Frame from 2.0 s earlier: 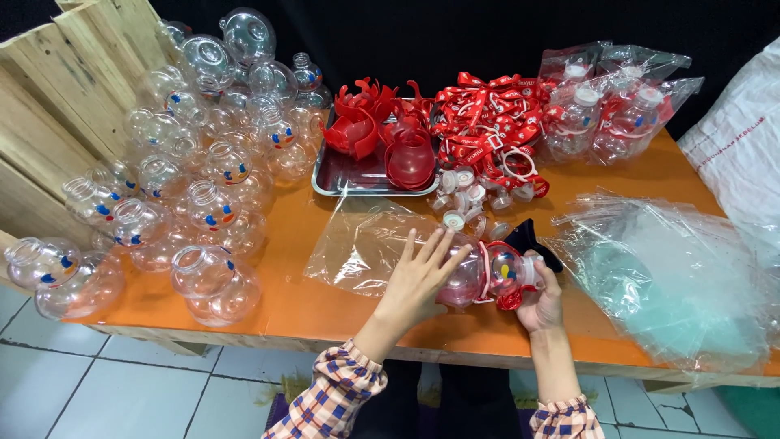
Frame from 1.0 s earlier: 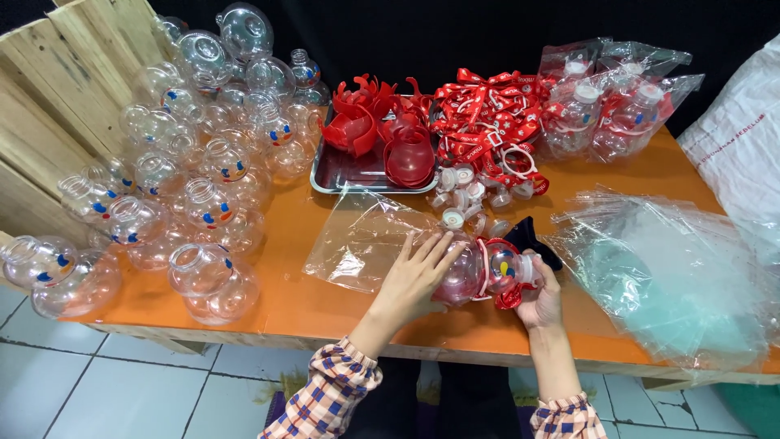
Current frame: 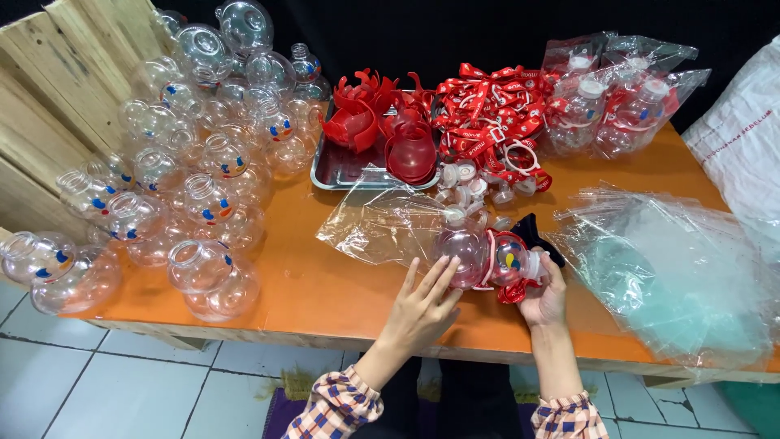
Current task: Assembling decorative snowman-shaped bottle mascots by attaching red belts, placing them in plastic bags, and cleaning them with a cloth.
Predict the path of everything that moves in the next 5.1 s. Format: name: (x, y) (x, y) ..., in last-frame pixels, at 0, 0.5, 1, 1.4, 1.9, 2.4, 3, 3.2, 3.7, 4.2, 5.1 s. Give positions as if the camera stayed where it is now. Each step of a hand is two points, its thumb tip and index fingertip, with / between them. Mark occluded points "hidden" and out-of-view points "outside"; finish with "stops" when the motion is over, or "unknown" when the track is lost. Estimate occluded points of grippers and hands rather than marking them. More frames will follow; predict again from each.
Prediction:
clear snowman bottle with red strap and white cap: (485, 260) (485, 260) (484, 260) (480, 260) (479, 262) (479, 268) (482, 274) (483, 275) (490, 264) (483, 265) (458, 267)
clear plastic bag: (390, 227) (391, 226) (390, 240) (392, 248) (391, 255) (391, 258) (401, 261) (407, 261) (413, 242) (407, 242) (389, 249)
left hand: (455, 303)/(460, 289) (457, 288)/(457, 286) (459, 309)/(466, 309) (476, 305)/(477, 307) (500, 303)/(501, 282) (469, 237)/(460, 225) (486, 247)/(478, 238) (492, 252)/(489, 243) (442, 308)/(443, 322) (465, 284)/(422, 253) (436, 275)/(416, 252)
right hand: (543, 255)/(534, 250) (542, 255)/(533, 251) (540, 254)/(532, 249) (537, 255)/(531, 250) (534, 257)/(528, 251) (536, 262)/(529, 250) (532, 267)/(527, 254) (535, 266)/(526, 256) (547, 263)/(535, 246) (533, 266)/(526, 259) (494, 268)/(494, 265)

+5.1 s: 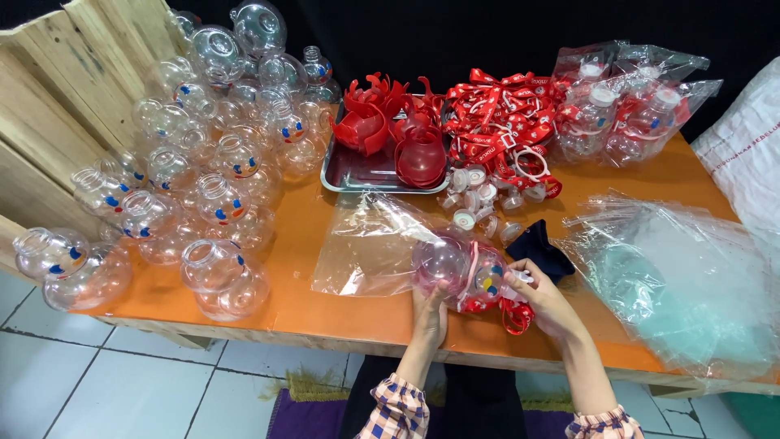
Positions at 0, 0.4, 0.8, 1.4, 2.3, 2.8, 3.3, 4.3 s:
clear plastic bag: (397, 251) (400, 244) (398, 248) (409, 247) (412, 263) (416, 251) stops
left hand: (445, 279)/(424, 254) (457, 280)/(440, 250) (452, 274)/(416, 251) (469, 276)/(441, 248) (475, 241)/(473, 239) (486, 233)/(487, 234) (501, 258)/(487, 246) (480, 239)/(483, 230)
right hand: (503, 273)/(503, 270) (500, 273)/(499, 267) (494, 282)/(493, 263) (502, 276)/(501, 259) (497, 284)/(501, 266) (496, 290)/(505, 270) (499, 286)/(505, 269) (502, 286)/(504, 270)

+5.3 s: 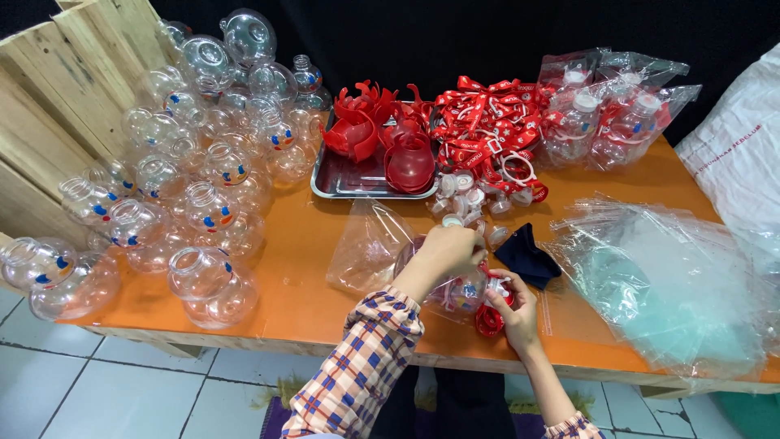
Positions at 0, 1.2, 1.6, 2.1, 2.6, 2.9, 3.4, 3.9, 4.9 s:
clear snowman bottle with red strap and white cap: (448, 280) (452, 275) (448, 274) (455, 273) (451, 265) (438, 261) stops
clear plastic bag: (402, 259) (412, 258) (412, 257) (415, 255) (415, 248) (409, 243) (413, 247) (421, 252) (435, 258)
left hand: (482, 254)/(478, 254) (497, 252)/(497, 245) (502, 249)/(506, 250) (465, 268)/(451, 234) (399, 277)/(388, 271) (427, 267)/(424, 253) (458, 286)/(445, 263) (395, 267)/(423, 256) (460, 294)/(437, 261)
right hand: (487, 291)/(492, 270) (486, 290)/(489, 277) (488, 288)/(489, 275) (495, 280)/(491, 264) (495, 278)/(493, 263) (478, 282)/(480, 264) (467, 273)/(468, 249) (475, 263)/(471, 248) (454, 282)/(462, 252)

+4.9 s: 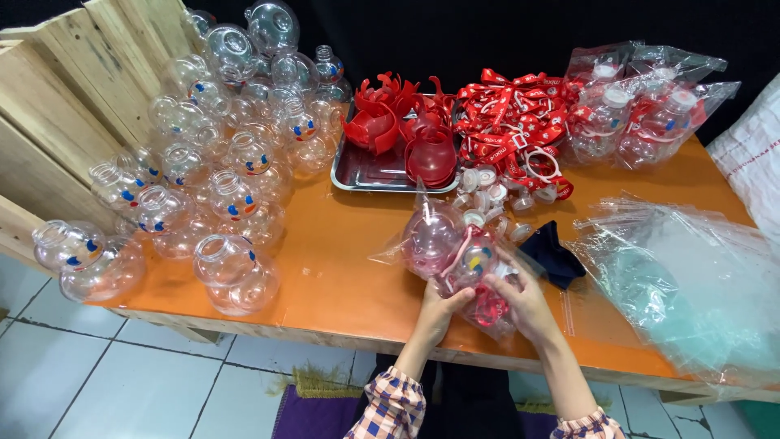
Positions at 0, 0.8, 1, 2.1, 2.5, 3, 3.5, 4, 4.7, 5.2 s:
clear snowman bottle with red strap and white cap: (457, 252) (461, 263) (465, 263) (471, 253) (468, 256) (470, 251) (476, 256) stops
clear plastic bag: (457, 254) (463, 266) (466, 266) (480, 232) (476, 236) (474, 237) (478, 241) stops
left hand: (481, 291)/(457, 257) (445, 278)/(436, 256) (399, 274)/(399, 256) (492, 295)/(452, 230) (486, 302)/(441, 244) (477, 270)/(450, 206) (483, 280)/(461, 203) (484, 280)/(464, 203) (479, 274)/(462, 208) (478, 272)/(457, 206)
right hand: (477, 279)/(485, 249) (493, 287)/(495, 256) (498, 285)/(502, 255) (485, 254)/(460, 217) (492, 257)/(460, 201) (508, 218)/(492, 195) (500, 200)/(505, 190) (484, 205)/(504, 189) (469, 237)/(461, 211) (469, 209)/(475, 195)

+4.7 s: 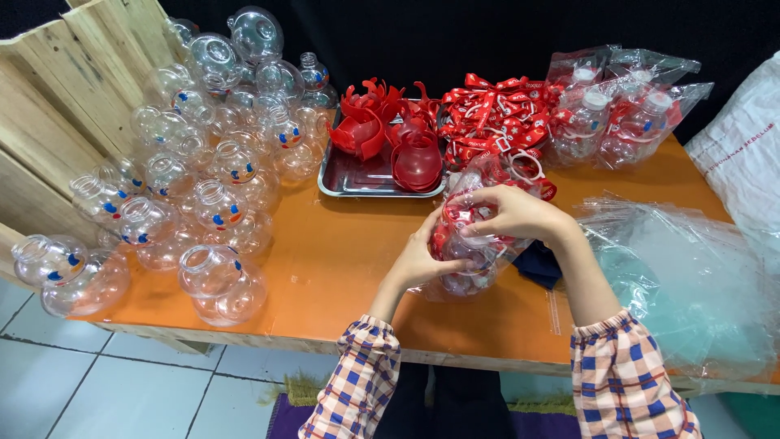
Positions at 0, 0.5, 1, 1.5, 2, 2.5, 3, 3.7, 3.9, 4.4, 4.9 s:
left hand: (471, 271)/(453, 207) (470, 268)/(448, 204) (472, 265)/(452, 198) (471, 268)/(444, 194) (467, 267)/(446, 203) (470, 269)/(449, 202) (470, 266)/(445, 194) (468, 272)/(440, 194) (474, 275)/(453, 206) (469, 270)/(454, 211) (460, 247)/(442, 188)
right hand: (460, 234)/(452, 209) (460, 208)/(465, 193) (438, 191)/(449, 227) (443, 208)/(447, 207) (432, 196)/(458, 225) (455, 203)/(458, 195) (449, 216)/(446, 212) (484, 188)/(478, 200) (498, 199)/(511, 212) (448, 188)/(473, 214) (555, 167)/(554, 152)

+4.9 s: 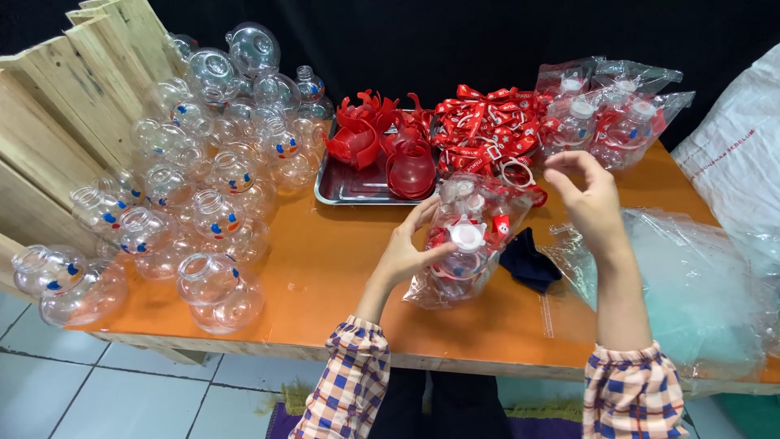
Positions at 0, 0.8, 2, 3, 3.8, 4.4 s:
left hand: (457, 254)/(438, 196) (429, 214)/(439, 205) (430, 214)/(422, 184) (427, 209)/(425, 205) (418, 210)/(423, 201) (407, 211)/(421, 204)
right hand: (548, 174)/(546, 160) (516, 224)/(509, 222) (523, 206)/(523, 200) (533, 205)/(527, 193) (533, 210)/(532, 203) (540, 219)/(529, 220)

